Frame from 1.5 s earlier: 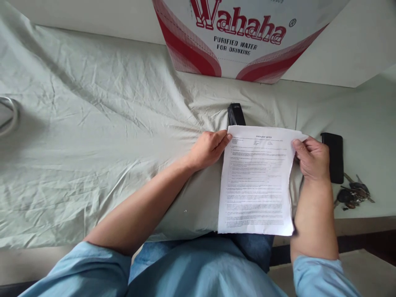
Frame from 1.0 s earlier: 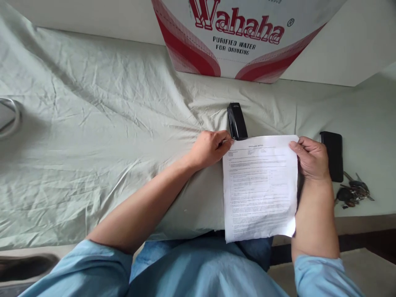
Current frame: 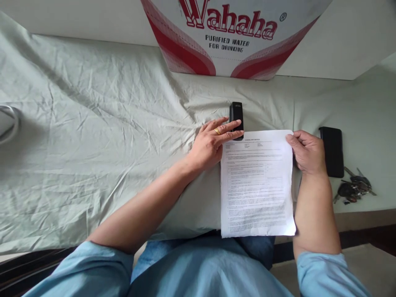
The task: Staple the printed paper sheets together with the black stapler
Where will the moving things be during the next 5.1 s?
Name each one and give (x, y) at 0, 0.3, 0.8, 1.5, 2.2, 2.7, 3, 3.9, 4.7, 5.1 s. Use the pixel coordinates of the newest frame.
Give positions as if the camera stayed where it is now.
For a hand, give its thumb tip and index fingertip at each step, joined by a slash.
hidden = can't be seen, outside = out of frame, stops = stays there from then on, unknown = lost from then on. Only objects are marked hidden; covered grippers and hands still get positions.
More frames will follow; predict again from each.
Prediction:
stack of printed paper sheets: (257, 182) (259, 183) (258, 184) (259, 171) (257, 173) (257, 174) (257, 176) (255, 177) (249, 176) (247, 175)
black stapler: (236, 120) (236, 120) (234, 111) stops
left hand: (217, 139)/(243, 133) (219, 143)/(243, 134) (225, 127)/(218, 146) (229, 128)/(213, 142) (230, 131)/(212, 144) (233, 131)/(213, 145) (231, 130)/(214, 145) (234, 133)/(212, 145) (231, 128)/(213, 141) (230, 126)/(212, 140)
right hand: (283, 135)/(288, 142) (284, 136)/(288, 141) (288, 145)/(292, 146) (298, 135)/(304, 135) (291, 134)/(295, 138) (292, 135)/(293, 137) (298, 134)/(303, 132) (294, 133)/(297, 134) (288, 134)/(291, 135) (288, 133)/(295, 129)

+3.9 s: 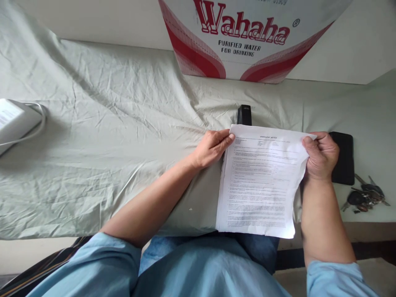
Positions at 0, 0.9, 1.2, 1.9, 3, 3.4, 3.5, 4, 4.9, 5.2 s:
stack of printed paper sheets: (261, 180) (256, 179) (254, 178) (261, 187) (258, 189) (261, 188) (261, 187) (261, 186) (268, 185) (270, 182)
left hand: (243, 136)/(220, 146) (240, 130)/(221, 143) (239, 128)/(220, 141) (233, 134)/(229, 139) (226, 136)/(229, 135) (227, 135)/(230, 137) (226, 134)/(231, 135) (223, 136)/(243, 135) (236, 143)/(226, 145) (240, 135)/(217, 143)
right hand: (303, 138)/(306, 139) (296, 139)/(300, 140) (296, 137)/(304, 133) (292, 147)/(296, 149) (283, 146)/(288, 147) (289, 142)/(290, 149) (288, 141)/(291, 149) (288, 142)/(291, 147) (293, 145)/(298, 143) (295, 139)/(303, 142)

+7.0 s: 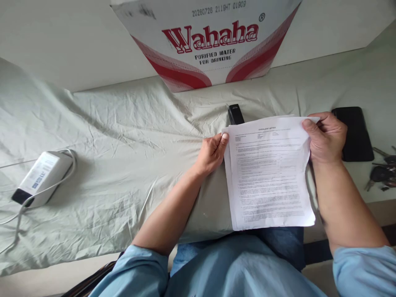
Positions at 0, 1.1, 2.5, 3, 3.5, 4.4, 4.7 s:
stack of printed paper sheets: (269, 172) (255, 132) (253, 85) (276, 133) (275, 148) (284, 186) (290, 185)
left hand: (230, 133)/(217, 149) (224, 132)/(231, 134) (200, 131)/(198, 110) (212, 156)/(209, 145) (227, 146)/(210, 150) (222, 141)/(229, 138) (219, 127)/(232, 117)
right hand: (301, 121)/(304, 121) (276, 137)/(275, 126) (294, 143)/(302, 126) (305, 166)/(313, 155) (303, 173)/(303, 156) (297, 225)/(298, 203) (299, 221)/(304, 200)

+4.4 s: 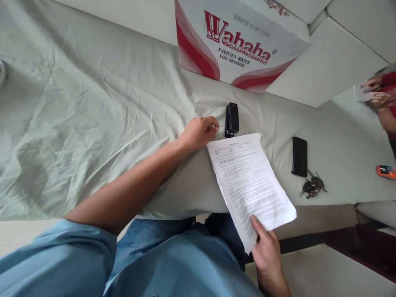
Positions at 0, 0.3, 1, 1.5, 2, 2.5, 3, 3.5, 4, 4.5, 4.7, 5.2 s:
stack of printed paper sheets: (249, 186) (254, 186) (268, 182) (263, 183) (273, 183) (239, 158) (241, 154) (244, 154) stops
black stapler: (232, 120) (232, 120) (235, 118) (237, 120) (226, 107) stops
left hand: (212, 131)/(219, 132) (213, 119)/(227, 116) (229, 123)/(239, 121) (234, 130)/(239, 121) (253, 135)/(235, 150) (246, 128)/(238, 128) (231, 106)/(228, 114) (231, 112)/(234, 113) (237, 116)/(240, 118) (239, 108)/(241, 122) (238, 106)/(241, 123) (234, 103)/(238, 122)
right hand: (253, 216)/(256, 202) (255, 214)/(260, 201) (259, 210)/(262, 198) (251, 209)/(258, 199) (252, 213)/(258, 204) (293, 190)/(295, 186) (274, 133)/(277, 134) (285, 133)/(286, 134) (285, 135)/(285, 137) (283, 133)/(283, 135) (282, 133)/(282, 136) (286, 134)/(288, 141)

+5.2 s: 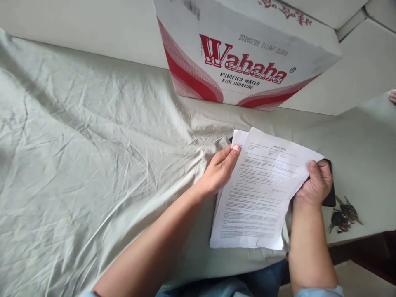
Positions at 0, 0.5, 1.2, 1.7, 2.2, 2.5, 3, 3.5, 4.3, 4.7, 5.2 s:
stack of printed paper sheets: (259, 189) (258, 191) (258, 193) (257, 194) (253, 199) (252, 207) (256, 207) (261, 217) (260, 232) (256, 223) (254, 216)
black stapler: (231, 139) (231, 139) (231, 139) (231, 139) (231, 139) (231, 139) (231, 139) (231, 139) (240, 145) (235, 140) (236, 138)
left hand: (247, 142)/(251, 158) (247, 142)/(251, 157) (249, 144)/(248, 163) (251, 145)/(235, 164) (251, 145)/(240, 162) (246, 145)/(233, 161) (250, 150)/(233, 165) (240, 145)/(239, 152) (243, 168)/(257, 170) (230, 153)/(241, 156) (237, 151)/(234, 134)
right hand: (308, 162)/(311, 168) (309, 165)/(314, 171) (308, 164)/(312, 170) (304, 161)/(306, 163) (294, 163)/(291, 166) (291, 163)/(286, 165) (287, 163)/(283, 162) (289, 172)/(286, 174) (291, 182)/(286, 183) (275, 176)/(271, 176) (278, 169)/(276, 170)

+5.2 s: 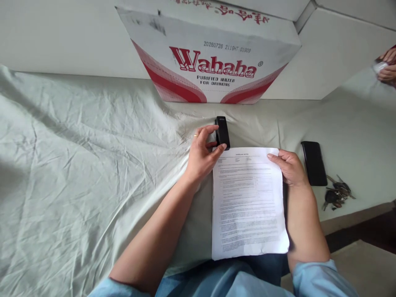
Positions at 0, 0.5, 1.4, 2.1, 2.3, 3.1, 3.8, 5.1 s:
stack of printed paper sheets: (249, 202) (250, 204) (248, 198) (250, 203) (251, 204) (244, 175) stops
black stapler: (223, 133) (222, 133) (223, 132) (222, 131) (214, 121) stops
left hand: (224, 144)/(221, 129) (220, 154)/(223, 127) (210, 145)/(217, 141) (212, 147)/(228, 136) (215, 133)/(220, 135) (222, 130)/(213, 141) (228, 137)/(219, 144) (225, 134)/(220, 147)
right hand: (265, 156)/(266, 158) (264, 156)/(265, 159) (266, 150)/(267, 154) (269, 154)/(270, 156) (277, 155)/(278, 156) (278, 148)/(283, 149) (280, 146)/(286, 149) (281, 145)/(285, 147)

